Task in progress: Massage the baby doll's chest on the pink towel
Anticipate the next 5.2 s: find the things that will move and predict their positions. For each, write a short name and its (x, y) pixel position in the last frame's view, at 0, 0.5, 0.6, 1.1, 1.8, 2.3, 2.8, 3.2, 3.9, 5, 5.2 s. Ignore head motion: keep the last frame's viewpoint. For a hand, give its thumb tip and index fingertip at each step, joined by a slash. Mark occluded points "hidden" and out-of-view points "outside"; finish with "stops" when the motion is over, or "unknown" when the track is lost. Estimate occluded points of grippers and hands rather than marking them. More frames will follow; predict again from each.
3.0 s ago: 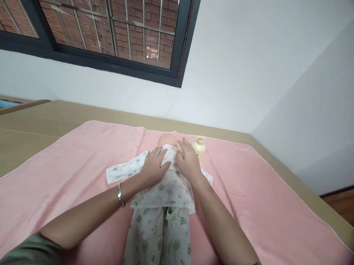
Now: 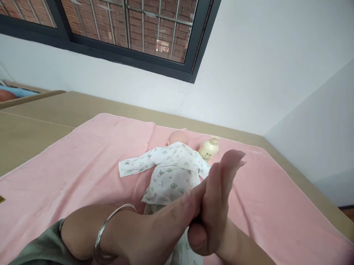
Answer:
right hand: (162, 230)/(197, 164) (142, 263)/(151, 199) (147, 239)/(156, 192) outside/(140, 218) (177, 161)/(170, 153) (177, 159)/(179, 149) (177, 160)/(177, 150) (180, 153)/(185, 145) stops

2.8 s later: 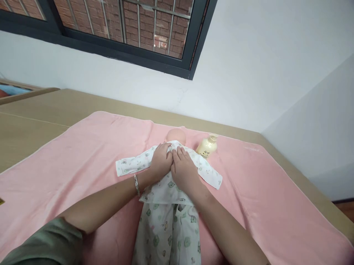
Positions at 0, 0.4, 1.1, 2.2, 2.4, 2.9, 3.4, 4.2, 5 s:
left hand: (169, 151)/(174, 145) (173, 154)/(173, 147) (175, 158)/(174, 150) (173, 154)/(172, 150) (173, 153)/(172, 149) (174, 157)/(174, 149) (174, 156)/(172, 150) (173, 158)/(174, 151) (172, 153)/(172, 151)
right hand: (175, 158)/(175, 148) (178, 151)/(183, 144) (181, 151)/(184, 146) (179, 153)/(181, 146) (179, 152)/(182, 144) (179, 152)/(182, 143) (179, 154)/(178, 149) (181, 152)/(182, 147) (179, 152)/(182, 145)

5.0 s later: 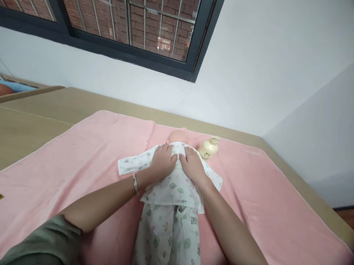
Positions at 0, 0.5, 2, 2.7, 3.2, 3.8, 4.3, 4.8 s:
right hand: (180, 153)/(183, 146) (180, 153)/(183, 147) (180, 153)/(181, 146) (180, 153)/(182, 145) (179, 159)/(179, 151) (182, 156)/(182, 149) (177, 162)/(177, 152) (183, 153)/(184, 146)

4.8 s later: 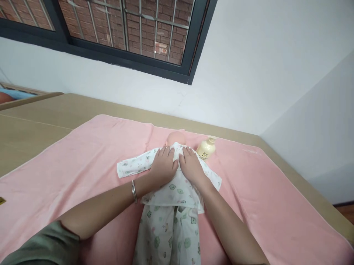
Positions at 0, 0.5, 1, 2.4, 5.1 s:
left hand: (175, 159)/(174, 149) (173, 156)/(172, 149) (172, 155)/(172, 151) (187, 130)/(193, 134) unknown
right hand: (181, 154)/(183, 147) (180, 154)/(181, 148) (179, 155)/(177, 147) (212, 144)/(211, 131) unknown

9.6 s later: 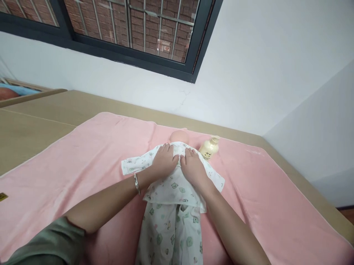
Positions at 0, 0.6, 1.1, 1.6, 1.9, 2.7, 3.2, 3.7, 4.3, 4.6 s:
left hand: (175, 155)/(175, 150) (175, 154)/(175, 150) (176, 156)/(174, 148) (174, 153)/(173, 146) (178, 162)/(178, 151) (178, 162)/(179, 155) (176, 154)/(174, 148) (176, 155)/(174, 150) (169, 141)/(168, 135) (174, 141)/(175, 138)
right hand: (181, 155)/(184, 148) (181, 153)/(184, 145) (181, 153)/(183, 145) (179, 159)/(181, 150) (184, 151)/(183, 147) (184, 151)/(185, 147) (183, 154)/(185, 148) (186, 154)/(183, 157) (178, 155)/(179, 145) (177, 157)/(177, 147)

